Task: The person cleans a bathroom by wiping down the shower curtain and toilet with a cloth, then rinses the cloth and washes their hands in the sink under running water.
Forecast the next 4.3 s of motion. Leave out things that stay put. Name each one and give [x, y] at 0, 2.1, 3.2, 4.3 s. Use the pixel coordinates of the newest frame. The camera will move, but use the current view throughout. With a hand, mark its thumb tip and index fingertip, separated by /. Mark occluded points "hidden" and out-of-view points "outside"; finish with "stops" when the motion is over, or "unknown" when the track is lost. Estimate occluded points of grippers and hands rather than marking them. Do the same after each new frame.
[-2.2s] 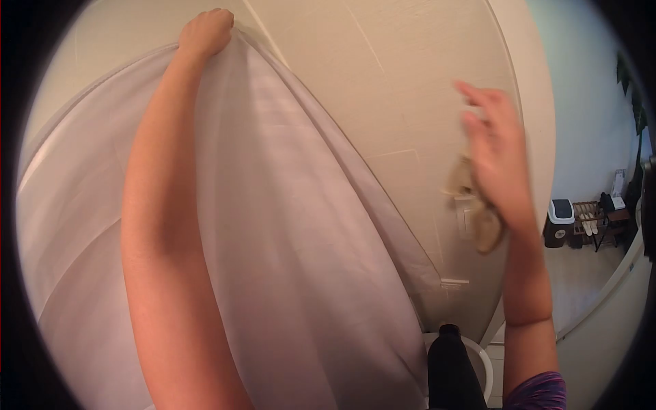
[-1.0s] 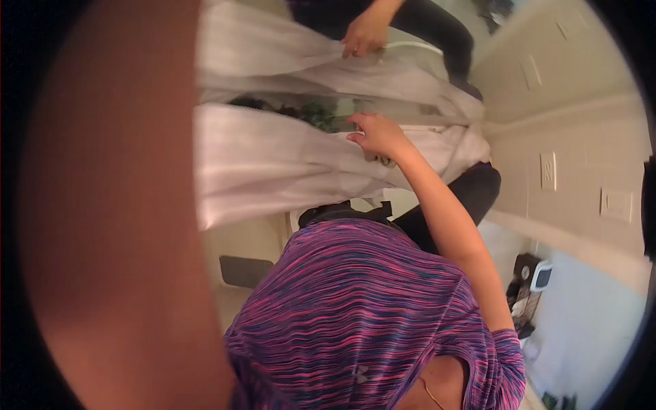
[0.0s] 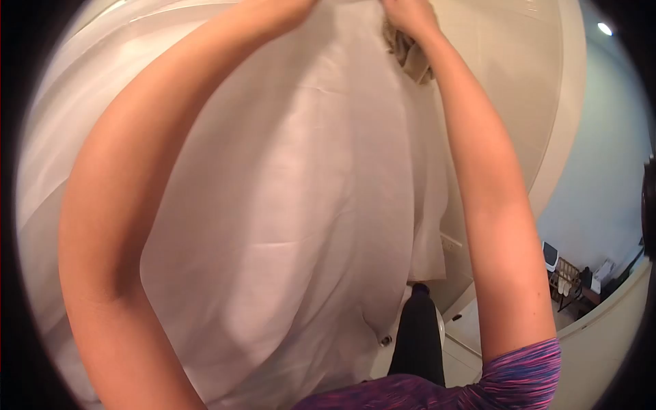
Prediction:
white striped shower curtain: [292, 205] hidden [294, 111] [305, 137]
beige cleaning cloth: [409, 53] hidden [409, 35] [422, 112]

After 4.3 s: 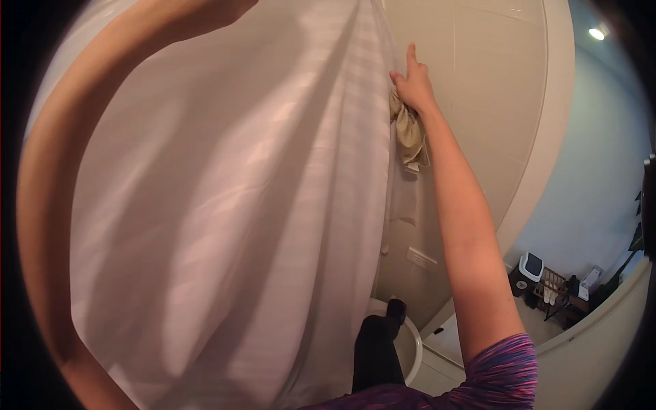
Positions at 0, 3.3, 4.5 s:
white striped shower curtain: [231, 205] [309, 390] [306, 382]
beige cleaning cloth: [408, 133] [492, 292] [348, 328]
left hand: outside [307, 367]/[305, 358] [311, 357]/[304, 353]
right hand: [393, 68]/[408, 42] [469, 268]/[485, 246] [335, 318]/[332, 309]

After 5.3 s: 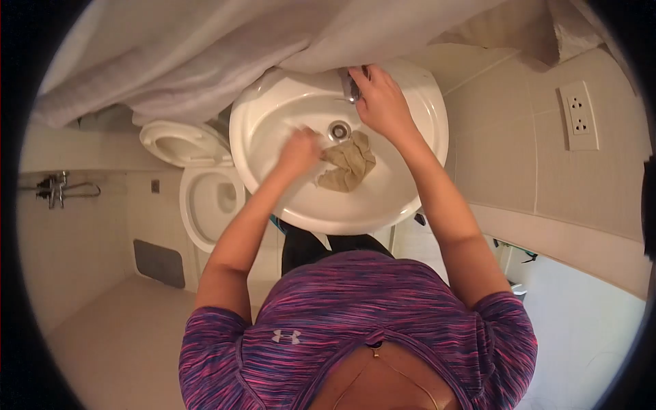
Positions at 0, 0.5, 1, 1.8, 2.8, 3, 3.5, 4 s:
beige cleaning cloth: [348, 162] [351, 138] [346, 141] [352, 119] [344, 140] [351, 125] [391, 169] [342, 128]
left hand: [314, 144]/[314, 137] [347, 117]/[346, 116] [360, 116]/[352, 112] [334, 106]/[340, 107] [343, 122]/[352, 123] [349, 113]/[345, 112] [396, 158]/[391, 155] [330, 109]/[325, 113]
right hand: [365, 89]/[360, 70] [364, 71]/[359, 62] [367, 72]/[363, 57] [352, 109]/[357, 111] [342, 121]/[347, 119] [360, 111]/[357, 112] [345, 141]/[342, 146] [356, 109]/[359, 111]

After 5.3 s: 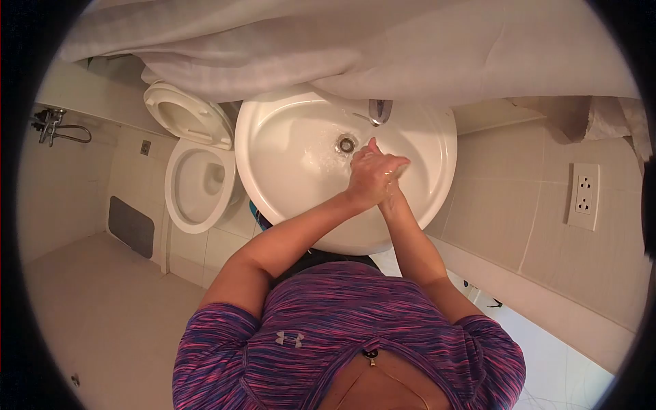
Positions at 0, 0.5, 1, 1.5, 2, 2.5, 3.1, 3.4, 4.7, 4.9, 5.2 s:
white striped shower curtain: [354, 49] [354, 49] [354, 49] [354, 49] [354, 49] [354, 49] [354, 49] outside outside outside outside
beige cleaning cloth: [383, 170] [385, 193] [415, 111] [438, 171] [443, 106] [459, 159] [433, 175] [391, 170] [307, 87] [253, 142] [336, 221]
left hand: [406, 160]/[397, 156] [390, 186]/[386, 190] [362, 132]/[367, 134] [357, 142]/[360, 145] [366, 140]/[370, 143] [355, 147]/[359, 149] [335, 125]/[338, 120] [319, 66]/[319, 66] [315, 24]/[313, 26] [322, 32]/[318, 32] [319, 51]/[318, 52]
right hand: [376, 139]/[370, 152] [366, 165]/[364, 177] [408, 108]/[413, 102] [432, 174]/[449, 166] [445, 115]/[448, 108] [444, 143]/[461, 138] [434, 171]/[436, 163] [406, 167]/[406, 165] [273, 88]/[292, 70] [236, 163]/[238, 132] [322, 221]/[330, 209]

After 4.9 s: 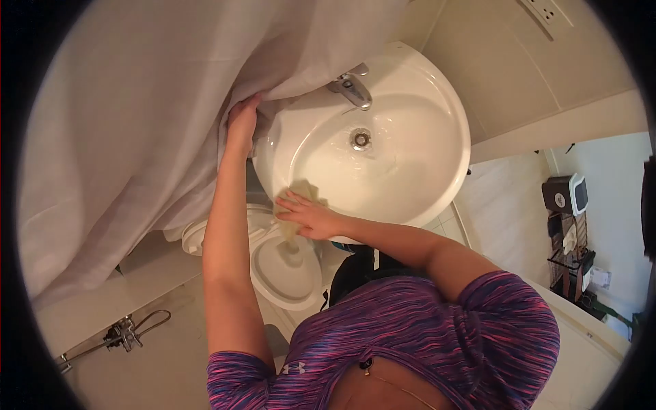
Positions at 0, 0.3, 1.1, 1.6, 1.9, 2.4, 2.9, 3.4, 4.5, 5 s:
white striped shower curtain: [149, 113] [181, 93] [263, 53] [299, 80] stops
beige cleaning cloth: [296, 205] [405, 200] [322, 192] [397, 121] [434, 134] [378, 159] [363, 127] [402, 122] [361, 133] [402, 108]
left hand: [258, 90]/[255, 92] [271, 103]/[270, 104] [280, 122]/[284, 127] [371, 120]/[378, 121] [358, 130]/[364, 130] [351, 141]/[356, 143] [348, 128]/[356, 126] [399, 114]/[393, 114] [315, 118]/[339, 125] [353, 141]/[341, 148]
right hand: [299, 229]/[280, 209] [396, 209]/[393, 195] [330, 219]/[320, 205] [408, 119]/[404, 115] [442, 136]/[436, 127] [362, 133]/[363, 140] [360, 106]/[357, 109] [362, 111]/[362, 122] [375, 140]/[366, 132] [410, 102]/[407, 99]

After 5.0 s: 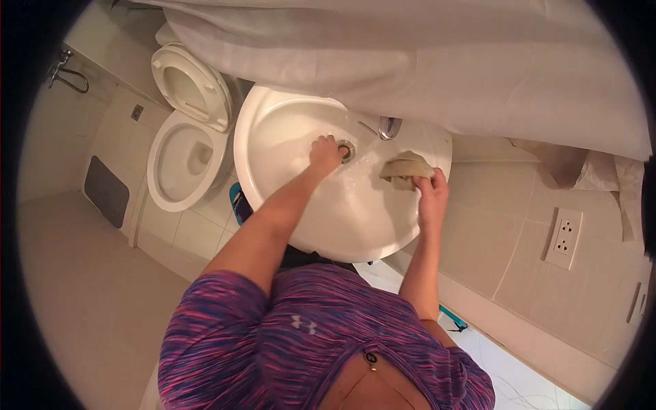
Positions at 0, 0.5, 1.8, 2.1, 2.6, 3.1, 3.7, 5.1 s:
beige cleaning cloth: [406, 169] [408, 202] [347, 170] [368, 185] [386, 182] [370, 185] [395, 194] hidden
round metal drain strainer: [344, 152] [345, 151] [351, 155] [364, 139] [374, 150] [356, 148] [344, 154] [336, 153]
left hand: [342, 146]/[329, 140] [344, 163]/[355, 155] [358, 139]/[362, 148] [367, 142]/[365, 143] [376, 148]/[375, 140] [346, 138]/[348, 134] [346, 149]/[339, 140] [388, 162]/[383, 154]
right hand: [416, 174]/[416, 169] [424, 202]/[424, 200] [348, 166]/[353, 159] [391, 174]/[388, 179] [409, 173]/[404, 176] [387, 155]/[384, 163] [405, 159]/[405, 172] [361, 147]/[354, 154]

